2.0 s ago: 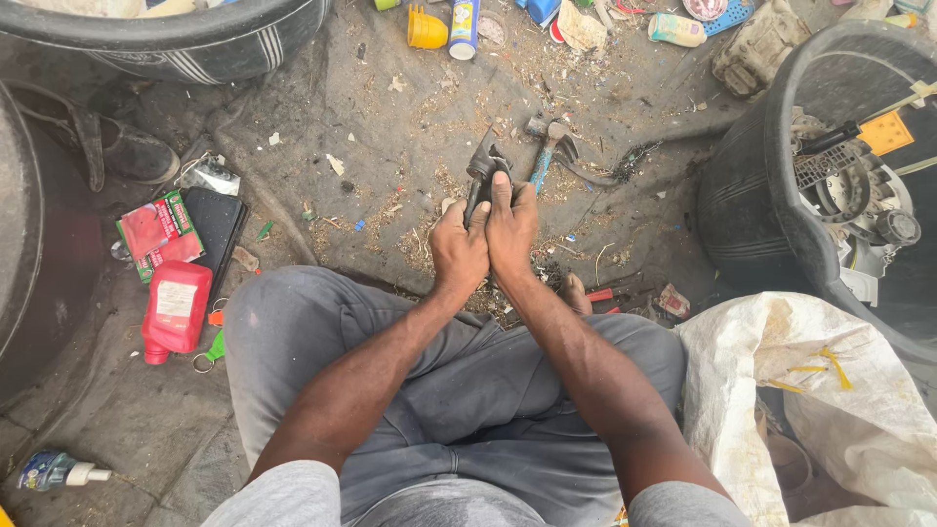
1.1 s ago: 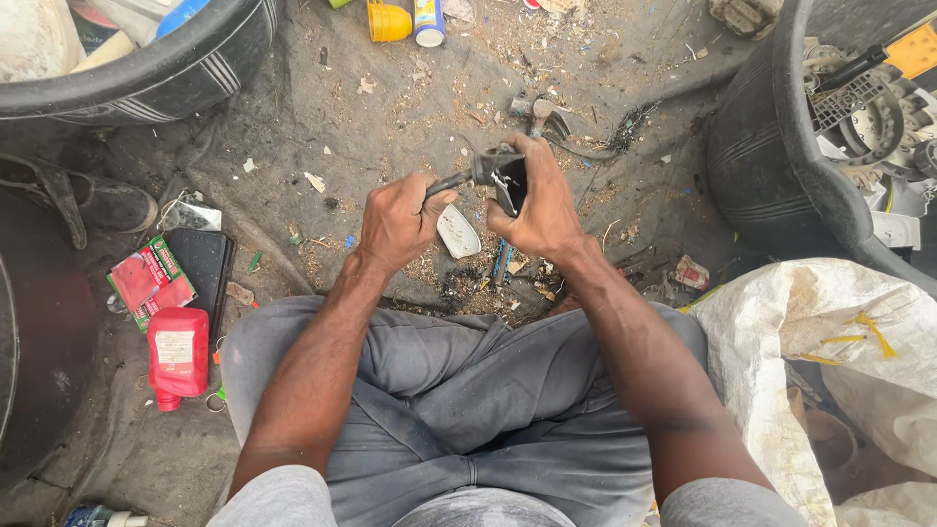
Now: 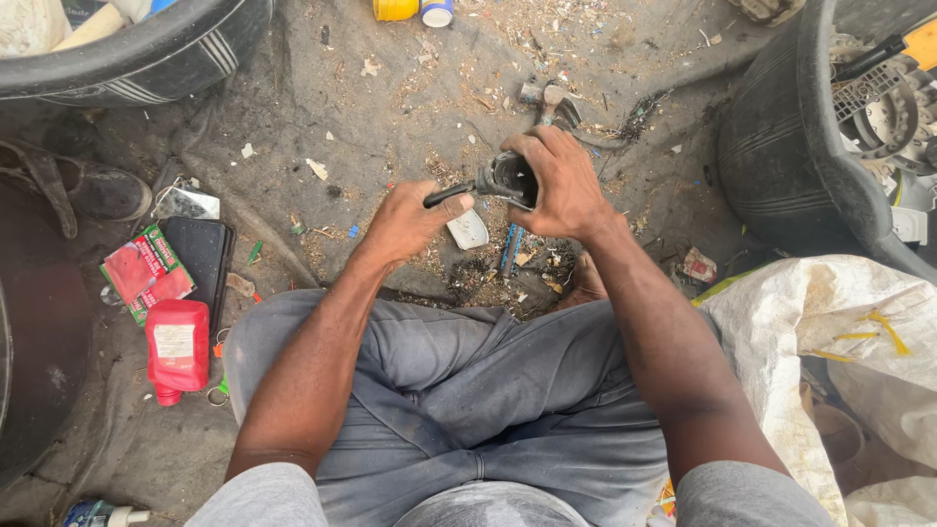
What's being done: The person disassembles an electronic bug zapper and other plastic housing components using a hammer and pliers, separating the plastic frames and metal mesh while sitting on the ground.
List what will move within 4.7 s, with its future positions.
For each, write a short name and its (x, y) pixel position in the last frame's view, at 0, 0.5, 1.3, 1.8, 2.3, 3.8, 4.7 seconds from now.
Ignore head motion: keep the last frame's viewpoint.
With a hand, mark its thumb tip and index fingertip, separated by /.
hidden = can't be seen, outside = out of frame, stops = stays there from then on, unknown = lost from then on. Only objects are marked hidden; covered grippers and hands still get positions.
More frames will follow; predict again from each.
black oval plastic housing: (514, 177) (531, 265) (497, 173) (503, 183) (511, 218) (498, 188) (520, 177)
black metal stem with bracket: (468, 187) (461, 210) (461, 185) (464, 186) (475, 206) (462, 193) (459, 169)
left hand: (465, 200)/(442, 213) (454, 213)/(421, 188) (456, 199)/(421, 220) (467, 199)/(428, 214) (479, 217)/(444, 223) (441, 218)/(429, 161) (459, 186)/(403, 171)
right hand: (518, 206)/(512, 142) (511, 274)/(490, 241) (495, 199)/(504, 131) (495, 199)/(500, 175) (488, 228)/(484, 207) (508, 222)/(511, 168) (507, 217)/(542, 162)

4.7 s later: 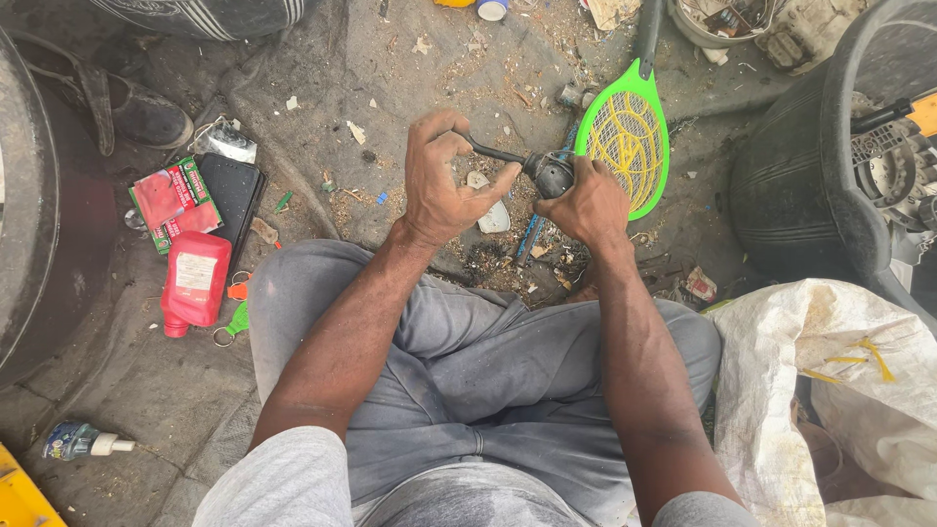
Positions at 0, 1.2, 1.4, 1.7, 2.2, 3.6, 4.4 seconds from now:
black oval plastic housing: (553, 176) hidden hidden hidden hidden (469, 74) (467, 73)
black metal stem with bracket: (505, 155) hidden hidden hidden hidden (434, 124) (436, 114)
blue-handled claw hammer: (542, 209) (542, 209) (542, 209) (542, 209) (542, 209) (570, 151) (672, 77)
left hand: (509, 168)/(468, 141) (535, 206)/(528, 97) (531, 196)/(531, 102) (532, 203)/(536, 105) (533, 206)/(539, 108) (427, 145)/(424, 155) (437, 149)/(429, 157)
right hand: (536, 211)/(576, 165) (517, 188)/(509, 187) (510, 191)/(505, 190) (511, 190)/(505, 192) (508, 190)/(505, 192) (559, 156)/(555, 162) (550, 147)/(589, 106)

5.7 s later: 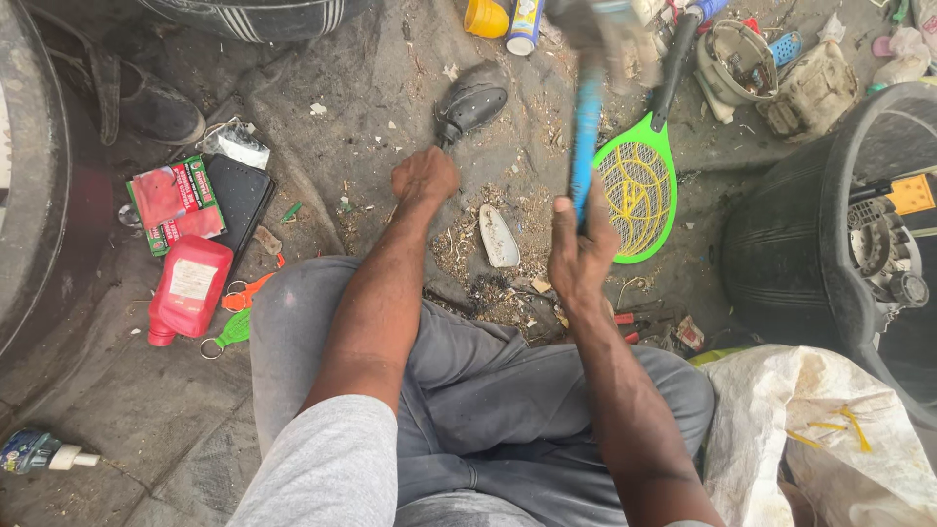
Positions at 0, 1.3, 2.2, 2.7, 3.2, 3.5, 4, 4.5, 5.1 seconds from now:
black oval plastic housing: (473, 100) (478, 87) (557, 192) (544, 193) (563, 186) (564, 188) (597, 169) (542, 135) (542, 83)
black metal stem with bracket: (444, 141) (459, 145) (530, 193) (519, 202) (500, 177) (510, 193) (544, 224) (481, 181) (510, 163)
blue-handled claw hammer: (589, 110) (524, 159) (557, 206) stops
left hand: (446, 162)/(440, 176) (450, 171)/(445, 174) (525, 218)/(493, 225) (519, 210)/(508, 242) (511, 191)/(485, 181) (509, 189)/(501, 219) (539, 235)/(529, 262) (487, 191)/(466, 198) (512, 182)/(507, 200)
right hand: (558, 201)/(580, 169) (533, 208)/(557, 186) (560, 188)/(577, 188) (542, 201)/(564, 179) (513, 220)/(591, 167) (513, 216)/(595, 166) (553, 179)/(630, 141) (598, 186)/(648, 168) (621, 283)/(627, 292)

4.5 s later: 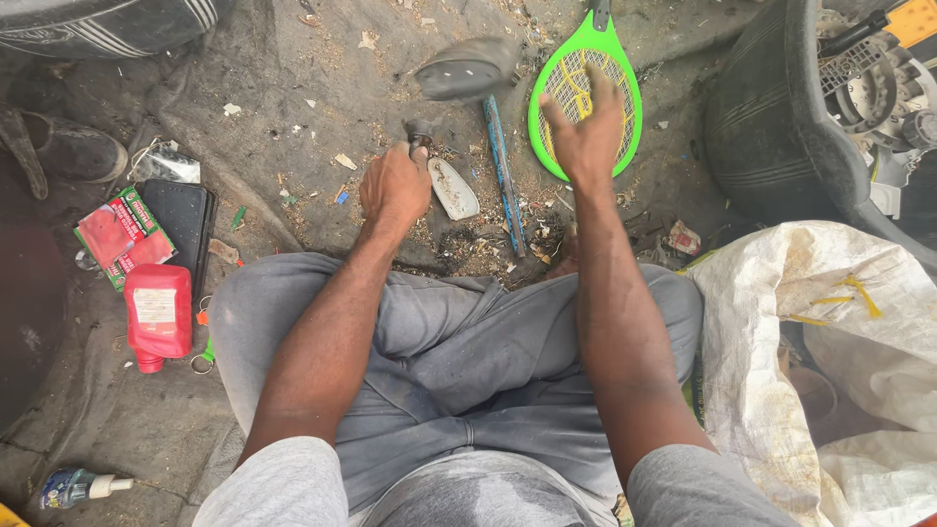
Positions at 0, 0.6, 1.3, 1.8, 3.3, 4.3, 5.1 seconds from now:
black oval plastic housing: (466, 70) (435, 12) (419, 7) (426, 38) (430, 60) (441, 103) (445, 133)
black metal stem with bracket: (417, 139) (432, 111) (410, 107) (425, 131) (387, 115) (393, 139) (404, 160)
red-handled pliers: hidden hidden (600, 126) (483, 146) (469, 179) (465, 192) (467, 203)
left hand: (425, 148)/(409, 161) (440, 131)/(443, 152) (423, 119)/(423, 142) (440, 136)/(425, 151) (385, 126)/(375, 155) (393, 155)/(378, 170) (378, 173)/(380, 175)
right hand: (539, 109)/(588, 73) (606, 206)/(615, 213) (615, 147)/(600, 173) (479, 178)/(469, 201) (482, 235)/(475, 220) (455, 224)/(478, 234) (467, 232)/(476, 227)

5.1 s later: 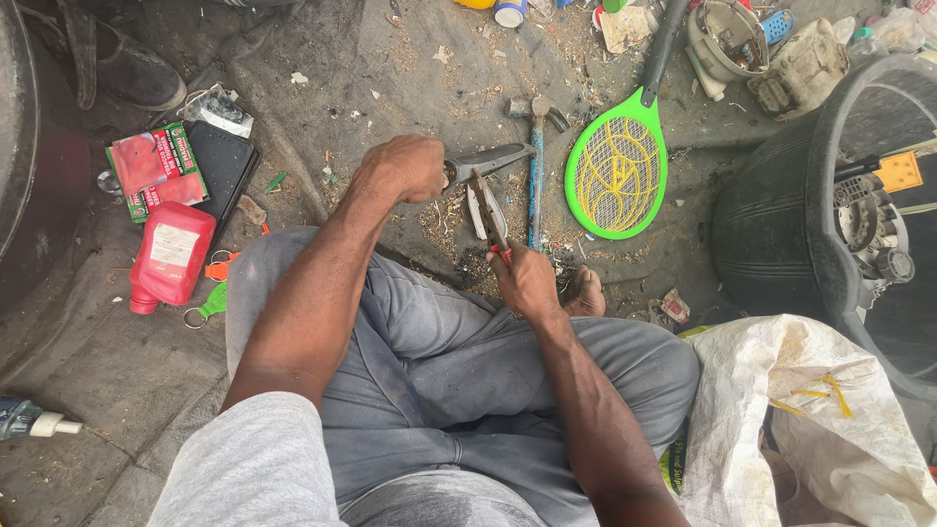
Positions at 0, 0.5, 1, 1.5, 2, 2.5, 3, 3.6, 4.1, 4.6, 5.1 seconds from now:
black oval plastic housing: (493, 158) (506, 158) (512, 149) (503, 169) (517, 181) (519, 152) (560, 140) (603, 139) (531, 166) (490, 146) (490, 146)
black metal stem with bracket: (448, 173) (462, 174) (465, 162) (470, 180) (484, 190) (471, 178) (518, 200) (536, 177) (563, 238) (437, 96) (511, 146)
red-handled pliers: (493, 228) (502, 234) (507, 218) (493, 245) (507, 248) (530, 230) (548, 217) (549, 211) (525, 204) (485, 233) (476, 261)
left hand: (421, 178)/(421, 180) (445, 188)/(429, 189) (456, 176)/(443, 176) (450, 187)/(440, 185) (452, 192)/(451, 197) (443, 177)/(443, 180) (512, 212)/(503, 238) (527, 189)/(524, 233) (548, 240)/(548, 286) (453, 115)/(456, 133) (502, 177)/(510, 163)
right hand: (488, 255)/(496, 253) (484, 254)/(489, 254) (485, 238)/(496, 254) (478, 262)/(494, 278) (489, 260)/(506, 272) (515, 231)/(531, 231) (527, 231)/(528, 238) (533, 226)/(529, 225) (508, 235)/(504, 221) (482, 247)/(490, 237) (492, 204)/(507, 176)

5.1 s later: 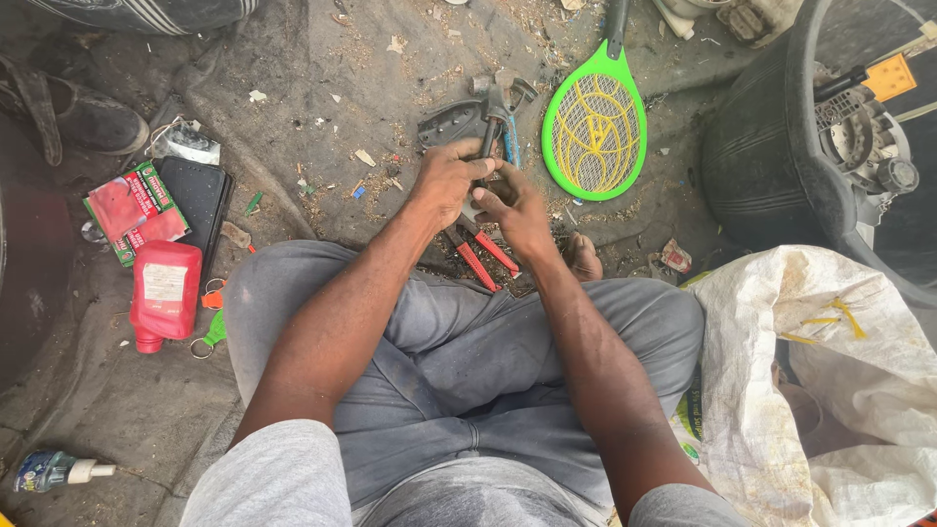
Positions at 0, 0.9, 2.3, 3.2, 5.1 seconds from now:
black oval plastic housing: (449, 124) (476, 101) (604, 317) outside hidden
black metal stem with bracket: (490, 129) (418, 109) (430, 169) (475, 195) hidden
blue-handled claw hammer: (511, 146) (532, 148) (568, 282) stops
left hand: (486, 161)/(492, 146) (428, 107)/(419, 106) (457, 184)/(448, 150) (494, 206)/(436, 142) (591, 301)/(553, 216)
right hand: (479, 189)/(491, 159) (543, 159)/(529, 172) (584, 231)/(585, 209) (651, 356)/(648, 323) outside

